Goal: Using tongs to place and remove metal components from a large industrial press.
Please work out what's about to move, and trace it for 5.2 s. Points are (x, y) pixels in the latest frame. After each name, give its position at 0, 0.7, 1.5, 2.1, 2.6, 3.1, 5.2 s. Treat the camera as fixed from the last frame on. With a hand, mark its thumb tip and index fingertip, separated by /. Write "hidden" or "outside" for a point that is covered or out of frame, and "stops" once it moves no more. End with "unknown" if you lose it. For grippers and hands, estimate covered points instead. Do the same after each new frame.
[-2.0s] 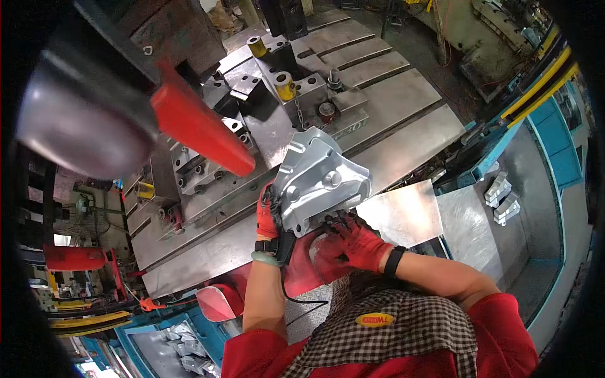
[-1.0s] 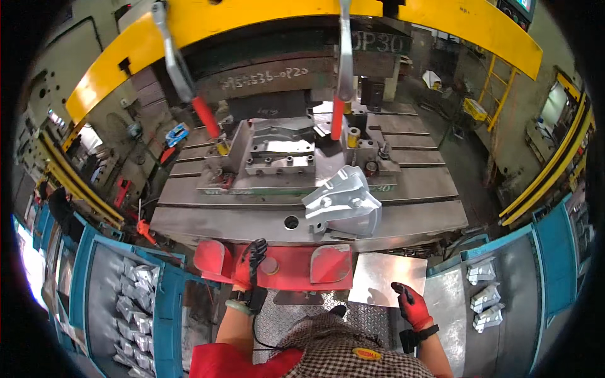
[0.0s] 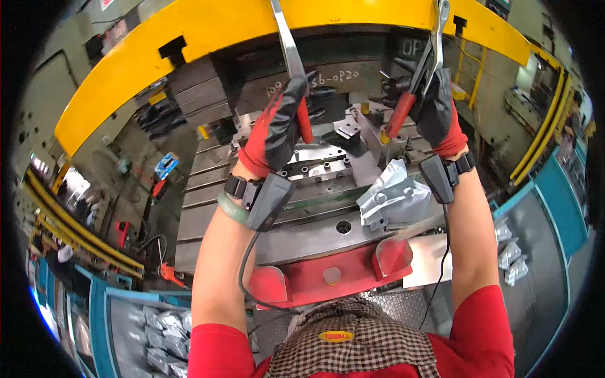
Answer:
metal tongs with red handles: (295, 68) (271, 234) (265, 264) (269, 266) (273, 266) (266, 268) (360, 209)
metal tongs with red handles: (423, 71) (408, 248) (395, 224) (333, 185) (342, 178) (329, 178) (426, 252)
stamped silver metal bracket: (392, 197) (392, 197) (372, 176) (320, 148) (316, 150) (307, 149) (304, 147)
left hand: (288, 98)/(300, 91) (275, 258)/(278, 250) (277, 286)/(269, 273) (279, 289)/(274, 276) (282, 291)/(278, 278) (272, 289)/(273, 280) (374, 221)/(370, 215)
right hand: (419, 93)/(416, 78) (415, 252)/(402, 257) (402, 249)/(396, 252) (334, 196)/(332, 204) (340, 186)/(338, 189) (326, 182)/(322, 190) (410, 235)/(406, 234)

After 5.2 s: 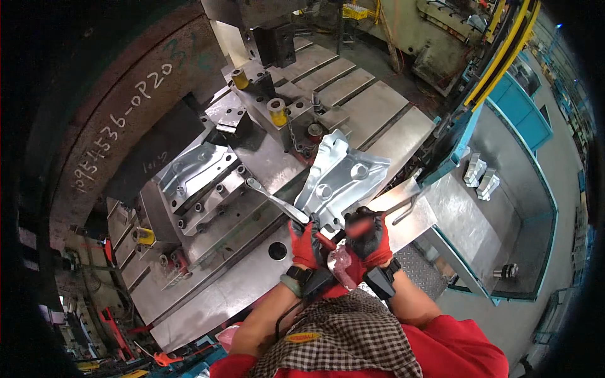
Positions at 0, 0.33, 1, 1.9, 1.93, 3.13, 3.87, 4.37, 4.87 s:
metal tongs with red handles: (288, 210) (297, 200) (269, 338) (282, 332) (282, 332) (209, 256) (204, 201) (252, 302) (256, 287)
metal tongs with red handles: (386, 212) (389, 207) (361, 288) (344, 285) (344, 286) (330, 251) (338, 245) (338, 241) (373, 220)
stamped silver metal bracket: (194, 170) (194, 170) (194, 170) (194, 170) (194, 170) (194, 170) (189, 166) (226, 262) (234, 248)
left hand: (311, 223)/(303, 215) (313, 210)/(307, 201) (279, 358)/(270, 346) (275, 351)/(270, 340) (275, 351)/(270, 340) (223, 287)/(223, 274) (221, 222)/(223, 218) (275, 325)/(276, 314) (276, 308)/(271, 307)
right hand: (362, 223)/(357, 220) (373, 211)/(365, 211) (386, 285)/(381, 279) (372, 279)/(359, 272) (372, 279)/(359, 272) (356, 271)/(351, 265) (359, 266)/(357, 265) (360, 265)/(356, 264) (392, 251)/(384, 251)

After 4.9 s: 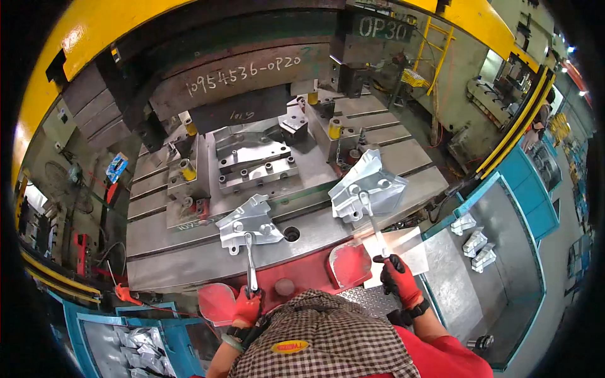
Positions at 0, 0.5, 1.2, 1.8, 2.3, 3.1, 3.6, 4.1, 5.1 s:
metal tongs with red handles: (251, 267) (231, 266) (221, 275) (244, 296) (258, 314) (261, 313) (256, 305) (245, 172) (238, 269)
metal tongs with red handles: (377, 232) (373, 227) (262, 170) (289, 214) (330, 296) (325, 293) (335, 281) (340, 244) (334, 246)
stamped silver metal bracket: (368, 189) (346, 175) (244, 143) (241, 142) (241, 142) hidden hidden (244, 142) (244, 221)
left hand: (261, 294)/(257, 291) (246, 299)/(241, 293) (237, 304)/(231, 298) (243, 324)/(242, 313) (245, 336)/(241, 323) (242, 329)/(240, 319) (246, 323)/(245, 314) (249, 193)/(246, 191) (246, 296)/(242, 286)
right hand: (386, 262)/(379, 263) (383, 252)/(373, 255) (272, 187)/(269, 195) (312, 242)/(313, 239) (355, 296)/(352, 285) (349, 291)/(349, 280) (360, 290)/(356, 282) (347, 268)/(345, 265) (348, 272)/(343, 268)

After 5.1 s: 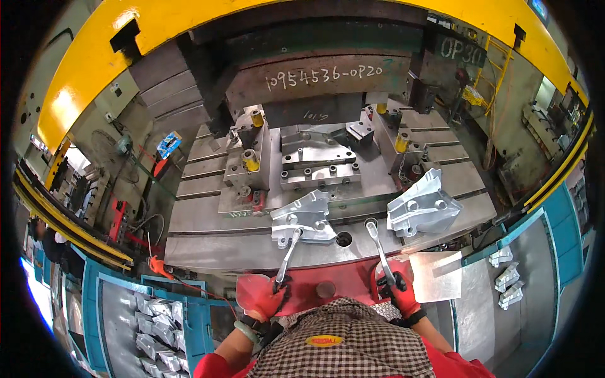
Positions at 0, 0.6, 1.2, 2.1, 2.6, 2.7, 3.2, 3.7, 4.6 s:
metal tongs with red handles: (285, 263) (270, 253) (272, 259) (282, 263) hidden hidden hidden (293, 307) (304, 171)
metal tongs with red handles: (383, 257) (430, 250) (358, 193) (340, 192) (356, 302) (354, 299) (359, 301) (365, 303) (377, 258)
stamped silver metal bracket: (423, 205) (424, 205) (340, 150) (318, 143) (318, 143) (318, 143) (318, 143) (316, 142) (312, 141)
left hand: (287, 290)/(285, 279) (275, 285)/(270, 281) (276, 289)/(268, 287) (282, 292)/(276, 291) (318, 287)/(314, 282) (319, 285)/(315, 280) (303, 288)/(302, 280) (276, 320)/(275, 311) (308, 193)/(307, 190)
right hand: (390, 285)/(386, 280) (432, 276)/(423, 278) (368, 220)/(362, 223) (353, 220)/(358, 218) (384, 307)/(386, 294) (381, 305)/(382, 293) (376, 299)/(375, 287) (386, 302)/(386, 293) (388, 283)/(387, 280)

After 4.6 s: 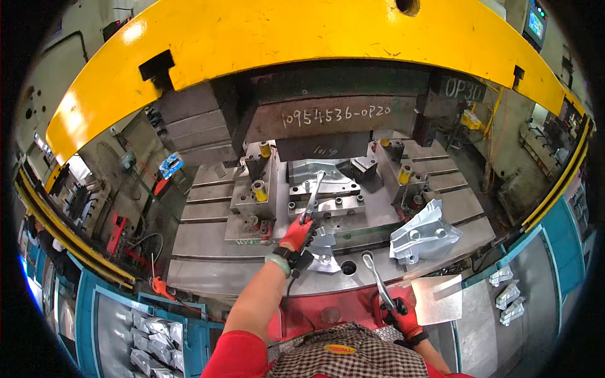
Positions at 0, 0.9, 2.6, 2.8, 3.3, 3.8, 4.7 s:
metal tongs with red handles: (311, 202) (292, 280) (277, 287) (278, 289) (281, 291) (274, 283) (308, 322)
metal tongs with red handles: (380, 285) (377, 284) (338, 210) (328, 201) (330, 202) (348, 199) (358, 315)
stamped silver metal bracket: (319, 173) (310, 237) (308, 250) stops
stamped silver metal bracket: (423, 233) (423, 233) (329, 174) (320, 171) (319, 174) (317, 167) (317, 167)
left hand: (314, 224)/(313, 221) (287, 310)/(284, 301) (278, 318)/(272, 308) (278, 317)/(271, 309) (280, 318)/(274, 311) (274, 314)/(272, 308) (289, 339)/(286, 327)
right hand: (391, 308)/(390, 306) (390, 308)/(391, 306) (350, 235)/(342, 238) (333, 216)/(326, 219) (336, 219)/(332, 221) (356, 221)/(361, 220) (385, 304)/(383, 297)

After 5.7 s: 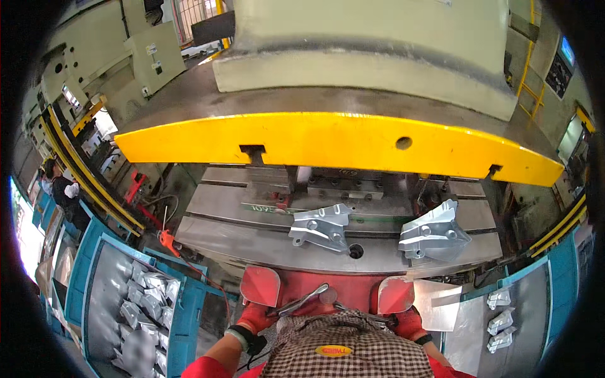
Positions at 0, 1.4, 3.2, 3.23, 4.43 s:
metal tongs with red handles: (298, 302) (329, 210) (297, 265) (296, 266) (305, 268)
metal tongs with red handles: (364, 315) (394, 274) (411, 279) (412, 278) (380, 226)
stamped silver metal bracket: hidden (346, 171) (325, 226) stops
stamped silver metal bracket: (432, 232) (432, 232) (426, 234) (426, 233) (367, 183)
left hand: (278, 315)/(275, 300) (316, 243)/(318, 245) (281, 294)/(276, 288) (281, 294)/(277, 288) (289, 296)/(284, 287)
right hand: (389, 324)/(389, 312) (393, 298)/(390, 295) (412, 303)/(398, 307) (413, 303)/(399, 307) (389, 249)/(378, 256)

